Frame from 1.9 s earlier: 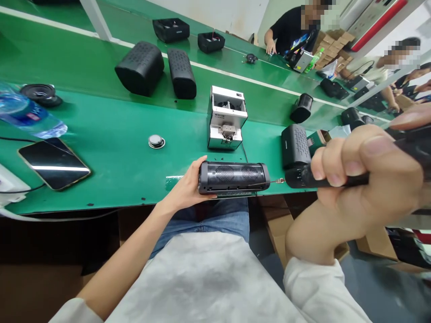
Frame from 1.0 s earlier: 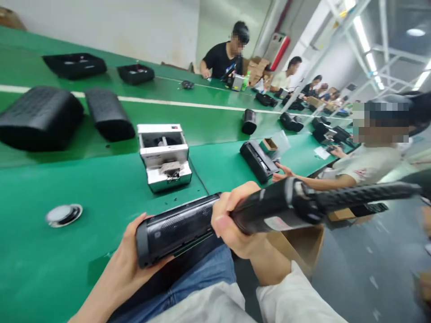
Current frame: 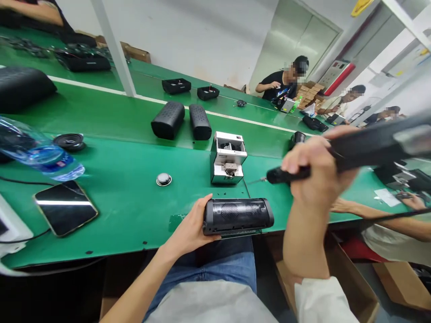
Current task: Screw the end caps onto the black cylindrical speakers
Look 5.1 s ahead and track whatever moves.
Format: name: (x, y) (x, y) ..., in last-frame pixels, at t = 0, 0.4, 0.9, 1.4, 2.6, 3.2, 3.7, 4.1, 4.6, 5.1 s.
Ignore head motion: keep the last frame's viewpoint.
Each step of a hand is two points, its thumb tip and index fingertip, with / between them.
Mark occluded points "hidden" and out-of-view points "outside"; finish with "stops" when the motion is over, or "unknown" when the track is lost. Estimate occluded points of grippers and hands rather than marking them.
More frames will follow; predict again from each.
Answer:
black electric screwdriver: (343, 154) (272, 118) (333, 152) hidden outside (302, 212) stops
black cylindrical speaker: (238, 216) (237, 216) (237, 215) (235, 216) (224, 215) (286, 144) (277, 141) (280, 142) stops
small round silver speaker driver: (164, 179) (164, 179) (164, 179) (164, 179) (164, 179) (164, 179) (164, 179) (164, 180) (218, 189) (224, 194)
left hand: (216, 234)/(213, 195) (216, 235)/(213, 194) (217, 233)/(212, 194) (218, 233)/(211, 193) (216, 223)/(204, 191) (292, 148)/(272, 141) (286, 159)/(279, 144) (179, 182)/(169, 174) (221, 197)/(223, 193) (229, 201)/(231, 195)
right hand: (308, 144)/(326, 138) (250, 115)/(261, 118) (304, 139)/(320, 137) unknown

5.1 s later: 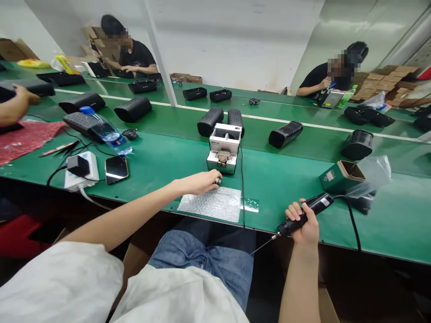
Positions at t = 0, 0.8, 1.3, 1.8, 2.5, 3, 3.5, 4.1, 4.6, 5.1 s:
black electric screwdriver: (304, 215) (306, 210) (305, 212) (304, 213) (284, 216) (360, 239) (260, 113) (227, 92) (189, 95) (186, 104)
black cylindrical speaker: (211, 122) (211, 122) (192, 119) (164, 114) (229, 200) (227, 190) (226, 201) (222, 202) (225, 201) (222, 204)
small round silver speaker driver: (218, 180) (154, 160) stops
left hand: (220, 187)/(224, 183) (169, 153)/(164, 148) unknown
right hand: (302, 203)/(302, 201) (299, 202)/(299, 205) (298, 201)/(298, 204) (300, 201)/(299, 203) (261, 207)/(271, 198) (361, 225)/(356, 218) (244, 87)/(262, 83) (211, 85)/(226, 95) (185, 88)/(188, 79) (164, 109)/(179, 111)

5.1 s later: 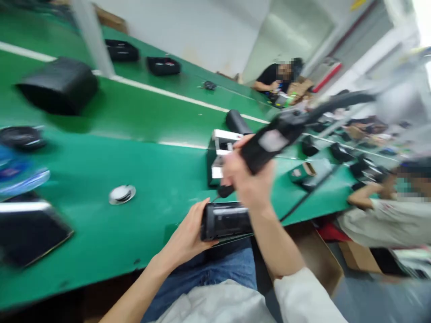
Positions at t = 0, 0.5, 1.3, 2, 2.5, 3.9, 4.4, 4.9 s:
black electric screwdriver: (259, 153) (224, 154) (295, 127) (301, 147) (271, 159) (288, 130) (287, 131) (330, 154)
right hand: (217, 153)/(230, 151) (188, 171)/(213, 158) (271, 117)/(275, 127) (274, 138)/(286, 137) (244, 159)/(255, 156) (262, 123)/(269, 129) (263, 125)/(272, 129) (321, 135)/(332, 132)

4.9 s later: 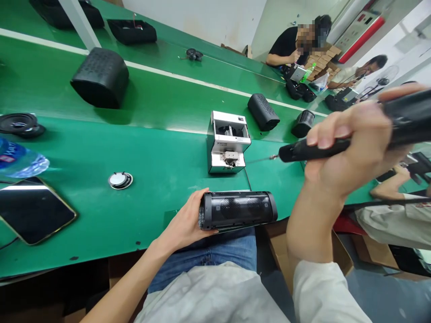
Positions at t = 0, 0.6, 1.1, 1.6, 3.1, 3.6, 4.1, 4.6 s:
black electric screwdriver: (367, 133) (311, 99) (316, 109) (361, 144) (311, 126) (290, 100) (354, 146) (319, 153)
right hand: (357, 104)/(378, 96) (273, 88)/(286, 100) (283, 97)/(294, 105) (329, 138)/(348, 125) (310, 89)/(329, 103) (259, 87)/(274, 99) (338, 127)/(365, 113) (290, 150)/(309, 146)

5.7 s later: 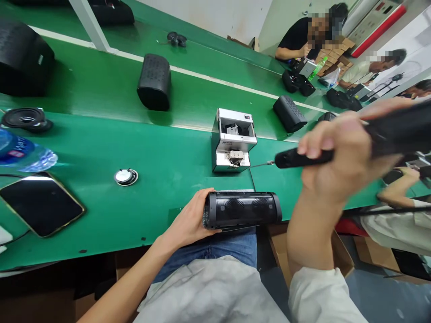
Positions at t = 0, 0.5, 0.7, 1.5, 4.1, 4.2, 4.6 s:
black electric screwdriver: (364, 144) (319, 98) (312, 105) (383, 159) hidden (279, 320) (254, 299)
black cylindrical speaker: (242, 209) (241, 210) (240, 210) (240, 210) (239, 215) (239, 213) (234, 215)
right hand: (337, 119)/(375, 118) (293, 78)/(292, 94) (282, 91)/(291, 102) (339, 144)/(357, 146) unknown

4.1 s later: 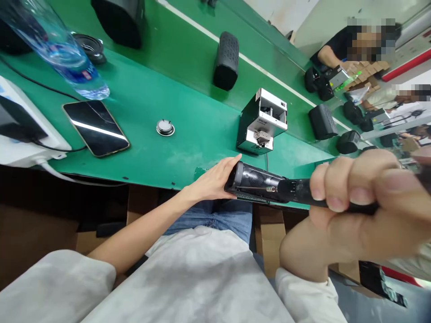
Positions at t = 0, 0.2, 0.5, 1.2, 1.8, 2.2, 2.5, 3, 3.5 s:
black electric screwdriver: hidden (355, 188) (313, 200) (401, 153) (377, 88) (398, 123) (403, 209) (396, 198) (390, 202)

